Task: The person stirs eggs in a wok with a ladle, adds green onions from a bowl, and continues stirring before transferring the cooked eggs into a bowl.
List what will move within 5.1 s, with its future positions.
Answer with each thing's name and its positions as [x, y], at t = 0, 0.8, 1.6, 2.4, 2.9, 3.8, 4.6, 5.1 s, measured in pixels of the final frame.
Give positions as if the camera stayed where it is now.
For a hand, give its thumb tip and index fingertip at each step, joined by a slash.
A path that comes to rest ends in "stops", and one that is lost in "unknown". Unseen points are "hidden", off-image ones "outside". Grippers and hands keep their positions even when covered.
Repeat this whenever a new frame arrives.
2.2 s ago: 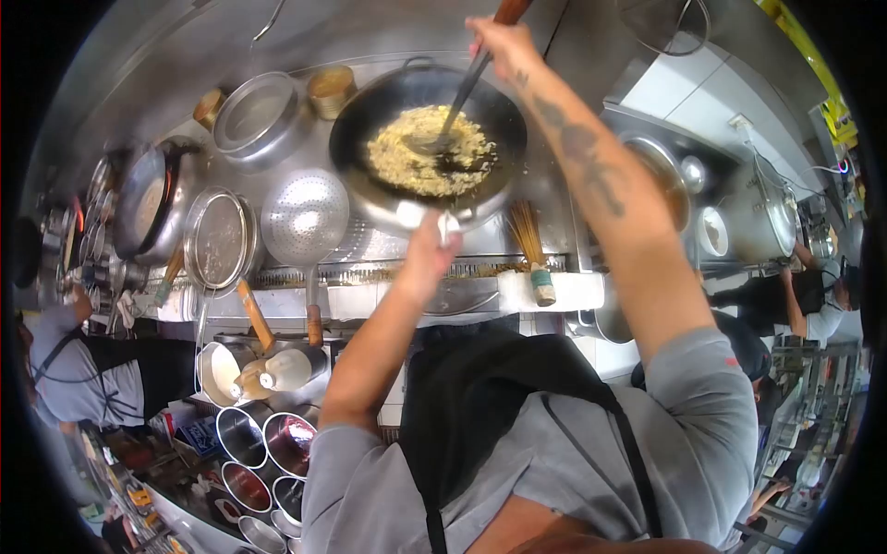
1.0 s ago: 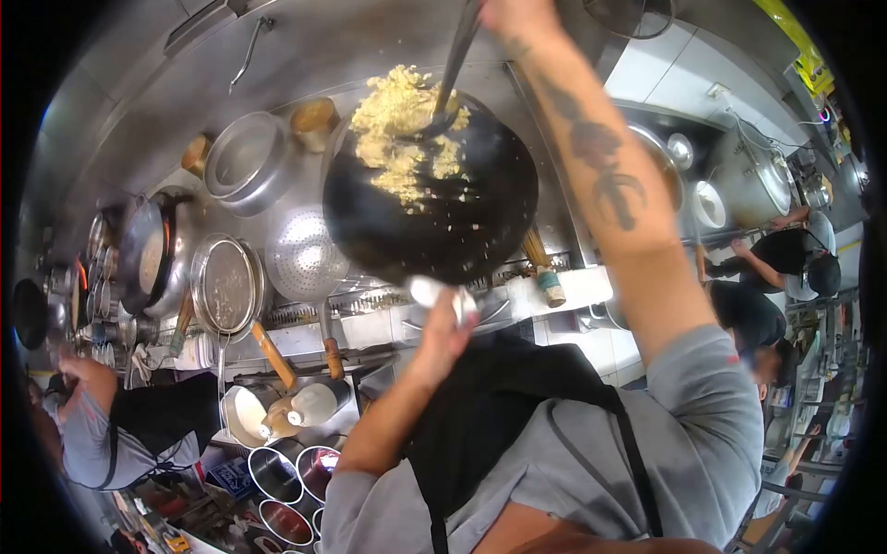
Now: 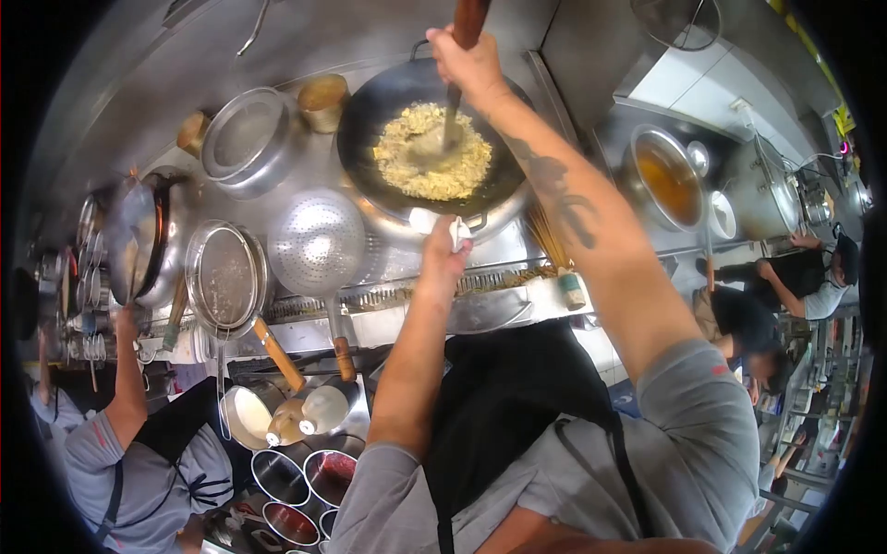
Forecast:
steel ladle with wooden handle: [453, 97] [534, 131] [526, 215] [537, 208] [541, 215] [529, 185] [546, 147] [504, 191]
white folded cloth: [442, 226] [400, 312] hidden hidden hidden [399, 315] [412, 276] [443, 229]
left hand: [451, 214]/[451, 216] [411, 320]/[377, 307] [490, 136]/[479, 136] [492, 136]/[487, 139] [580, 119]/[578, 117] [403, 317]/[372, 294] [402, 255]/[420, 253] [444, 208]/[450, 214]
right hand: [429, 36]/[440, 48] [538, 83]/[542, 102] [551, 298]/[543, 268] [559, 290]/[554, 262] [556, 288]/[552, 263] [577, 235]/[568, 202] [567, 193]/[564, 194] [562, 228]/[550, 212]

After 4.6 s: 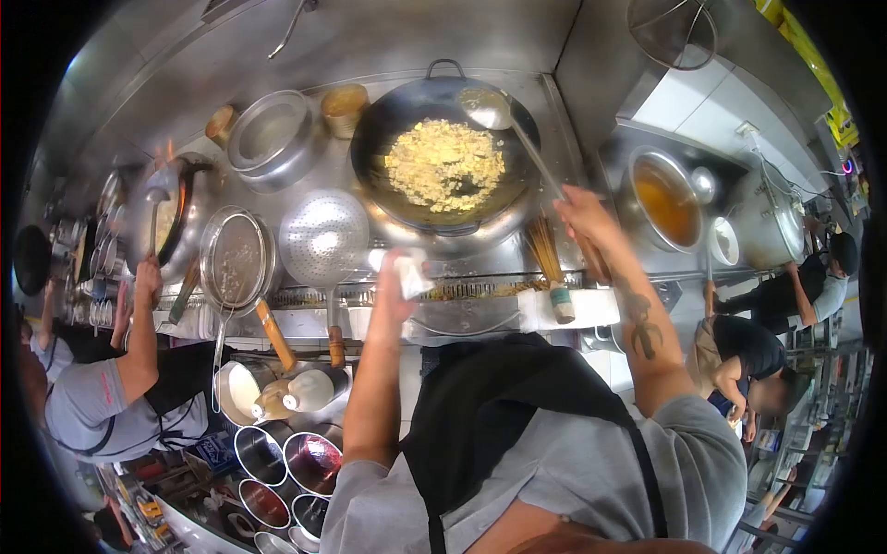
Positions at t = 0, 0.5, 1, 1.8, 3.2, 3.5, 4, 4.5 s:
black wok: [445, 154] [445, 151] [446, 162] [452, 169] [456, 189] [456, 191] [450, 174] [441, 150]
steel ladle with wooden handle: [536, 159] [494, 198] [531, 239] [546, 203] [545, 225] [547, 175] [540, 174] [518, 140]
white folded cloth: [405, 271] [438, 232] [442, 252] [456, 243] [473, 277] [460, 315] [457, 285] [443, 230]
left hand: [397, 251]/[415, 252] [440, 212]/[446, 218] [449, 240]/[453, 239] [459, 232]/[466, 231] [480, 261]/[487, 261] [467, 294]/[470, 291] [464, 275]/[471, 278] [449, 220]/[452, 220]
right hand: [554, 203]/[553, 205] [547, 235]/[537, 220] [612, 291]/[599, 261] [606, 236]/[597, 224] [618, 249]/[604, 231] [598, 216]/[588, 191] [587, 218]/[584, 195] [557, 185]/[532, 186]

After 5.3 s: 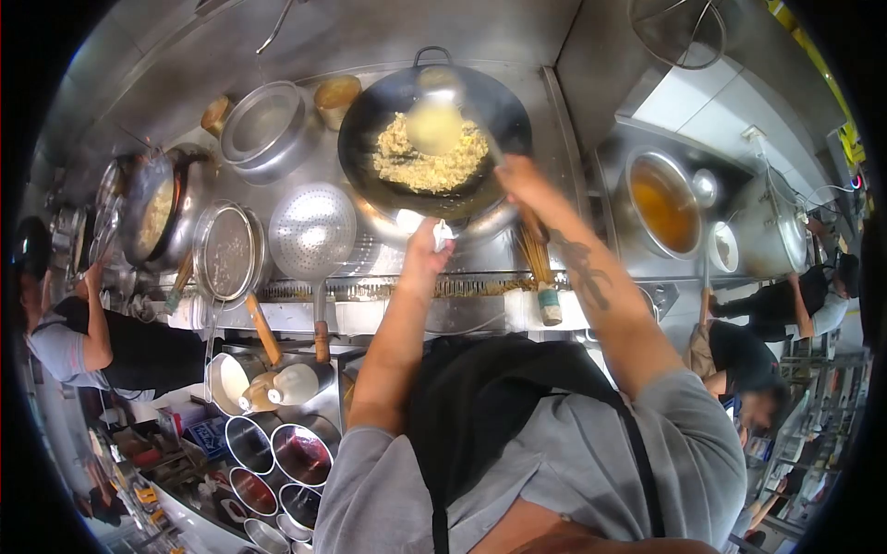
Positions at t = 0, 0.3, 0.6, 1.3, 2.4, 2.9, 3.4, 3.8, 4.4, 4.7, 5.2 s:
black wok: [434, 144] [434, 145] [444, 174] [447, 160] [435, 143] [433, 143] [434, 143] [436, 171] [451, 180] [442, 175] [437, 144]
steel ladle with wooden handle: [489, 141] [515, 204] [525, 204] [538, 215] [468, 168] [480, 169] [473, 194] [499, 210] [517, 192] [531, 216] [531, 121]
white folded cloth: [430, 229] [426, 228] [454, 267] [442, 255] [430, 228] [427, 227] [428, 227] [428, 260] [441, 297] [437, 258] [425, 227]
left hand: [438, 219]/[438, 219] [434, 219]/[435, 219] [449, 251]/[457, 251] [446, 259]/[455, 260] [438, 218]/[438, 218] [438, 218]/[438, 217] [440, 218]/[438, 218] [441, 258]/[446, 258] [467, 300]/[466, 286] [437, 243]/[442, 244] [432, 214]/[435, 216]
right hand: [498, 172]/[501, 175] [562, 238]/[556, 223] [588, 250]/[584, 228] [607, 261]/[595, 235] [494, 215]/[492, 222] [499, 203]/[497, 203] [522, 240]/[519, 224] [571, 264]/[564, 234] [581, 242]/[577, 218] [593, 255]/[581, 232] [584, 200]/[559, 181]

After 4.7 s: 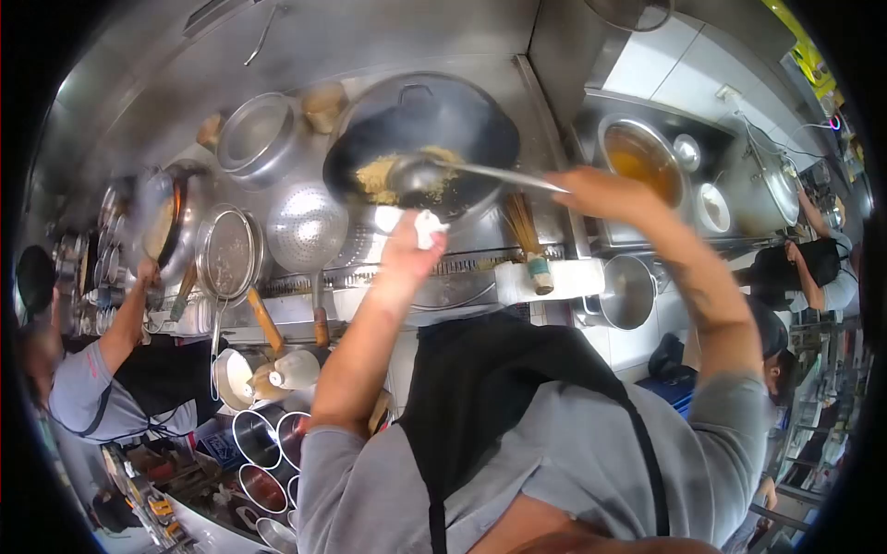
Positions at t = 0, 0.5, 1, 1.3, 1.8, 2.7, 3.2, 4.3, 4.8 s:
black wok: [421, 157] [417, 132] stops
steel ladle with wooden handle: [499, 175] [482, 84] [460, 165] [461, 146] [455, 153] [480, 153] [490, 146] [489, 211] [489, 212]
white folded cloth: [419, 226] [411, 207] [369, 270] [374, 288] [373, 289] [359, 298] stops
left hand: [418, 214]/[423, 214] [416, 195]/[419, 197] [378, 271]/[374, 264] [376, 296]/[349, 287] [380, 301]/[343, 285] [598, 324]/[612, 281] [461, 475]/[441, 472] outside outside
right hand: [563, 203]/[550, 185] [538, 145]/[516, 134] [491, 189]/[486, 190] [483, 179]/[486, 173] [497, 186]/[494, 190] [515, 170]/[514, 176] [513, 167]/[506, 157] [488, 230]/[499, 224] [492, 232]/[504, 228]

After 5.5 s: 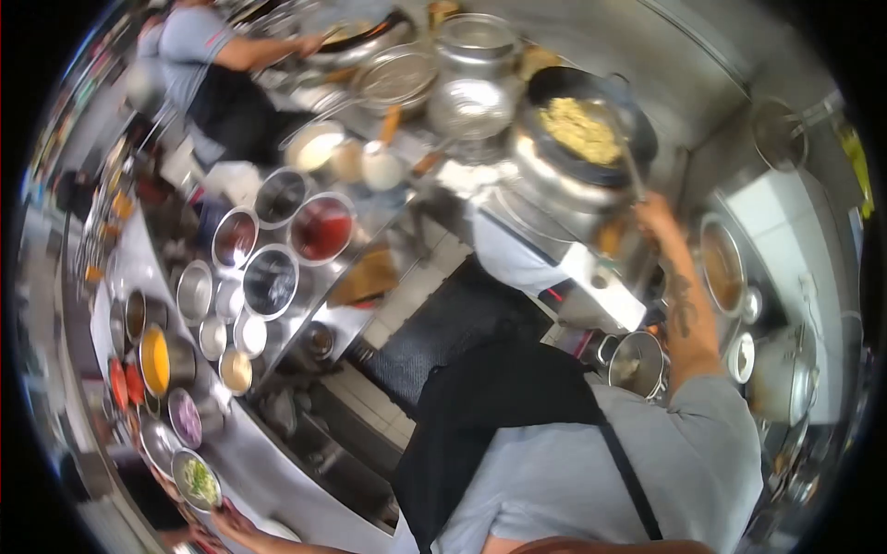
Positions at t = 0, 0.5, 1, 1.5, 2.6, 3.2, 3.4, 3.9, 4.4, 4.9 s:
steel ladle with wooden handle: [629, 166] [669, 150] [678, 142] [671, 145] [627, 172] [625, 164] [630, 153] [630, 161] [643, 141] [623, 153]
white folded cloth: [467, 180] [467, 180] [467, 180] [467, 180] [467, 180] [467, 180] [476, 181] [485, 160] [557, 164] [552, 164]
small steel green-onion bowl: [197, 481] [430, 107] [572, 69] [568, 65] hidden hidden hidden hidden hidden hidden
left hand: [218, 501]/[212, 497] [433, 136]/[425, 144] [574, 80]/[573, 81] [568, 80]/[564, 85] [297, 407]/[304, 402] [486, 203]/[470, 173] [485, 193]/[471, 159] [499, 147]/[506, 148] [561, 130]/[571, 147] [569, 148]/[569, 151]
right hand: [638, 205]/[637, 202] [669, 212]/[667, 203] [685, 195]/[675, 187] [680, 204]/[671, 194] [641, 202]/[643, 185] [630, 211]/[639, 198] [645, 202]/[649, 192] [643, 211]/[641, 213] [646, 177]/[644, 185] [647, 193]/[644, 197]

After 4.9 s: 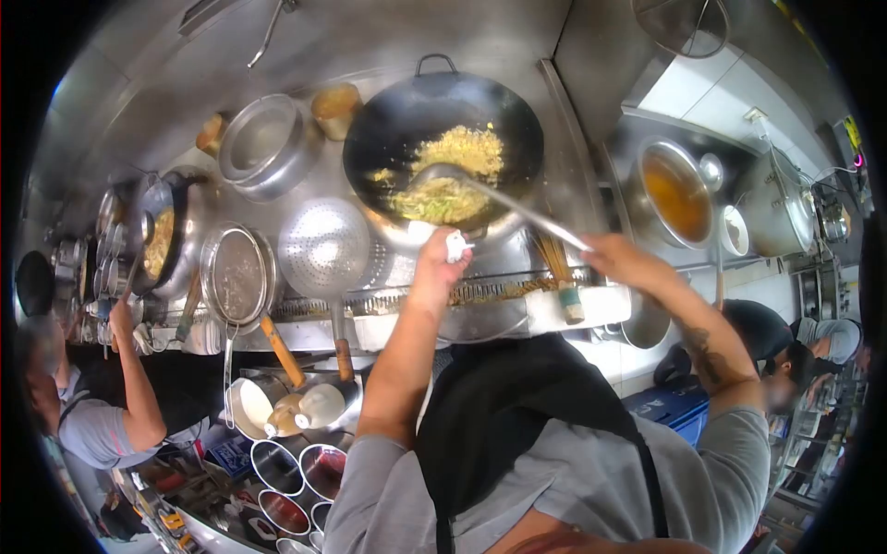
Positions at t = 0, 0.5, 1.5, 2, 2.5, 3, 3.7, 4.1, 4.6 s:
black wok: [443, 152] [451, 193] [455, 172] [441, 146] [450, 163] [463, 179] [444, 153] stops
steel ladle with wooden handle: [520, 209] [542, 256] [569, 212] [499, 196] [555, 234] [562, 192] [610, 119] [509, 180] [511, 137]
white folded cloth: [443, 240] [457, 289] [453, 287] [439, 236] [455, 264] [462, 287] [435, 242] [443, 236] [446, 235]
left hand: [450, 224]/[453, 227] [475, 275]/[479, 272] [470, 277]/[473, 279] [453, 223]/[455, 226] [466, 249]/[472, 249] [490, 297]/[494, 286] [450, 231]/[457, 232] [454, 225]/[454, 228] [457, 223]/[455, 226]
right hand: [581, 252]/[577, 249] [637, 277]/[633, 276] [629, 253]/[623, 242] [539, 230]/[539, 234] [628, 269]/[616, 253] [624, 236]/[616, 218] [650, 209]/[622, 193] [534, 215]/[532, 221] [525, 175]/[527, 175]

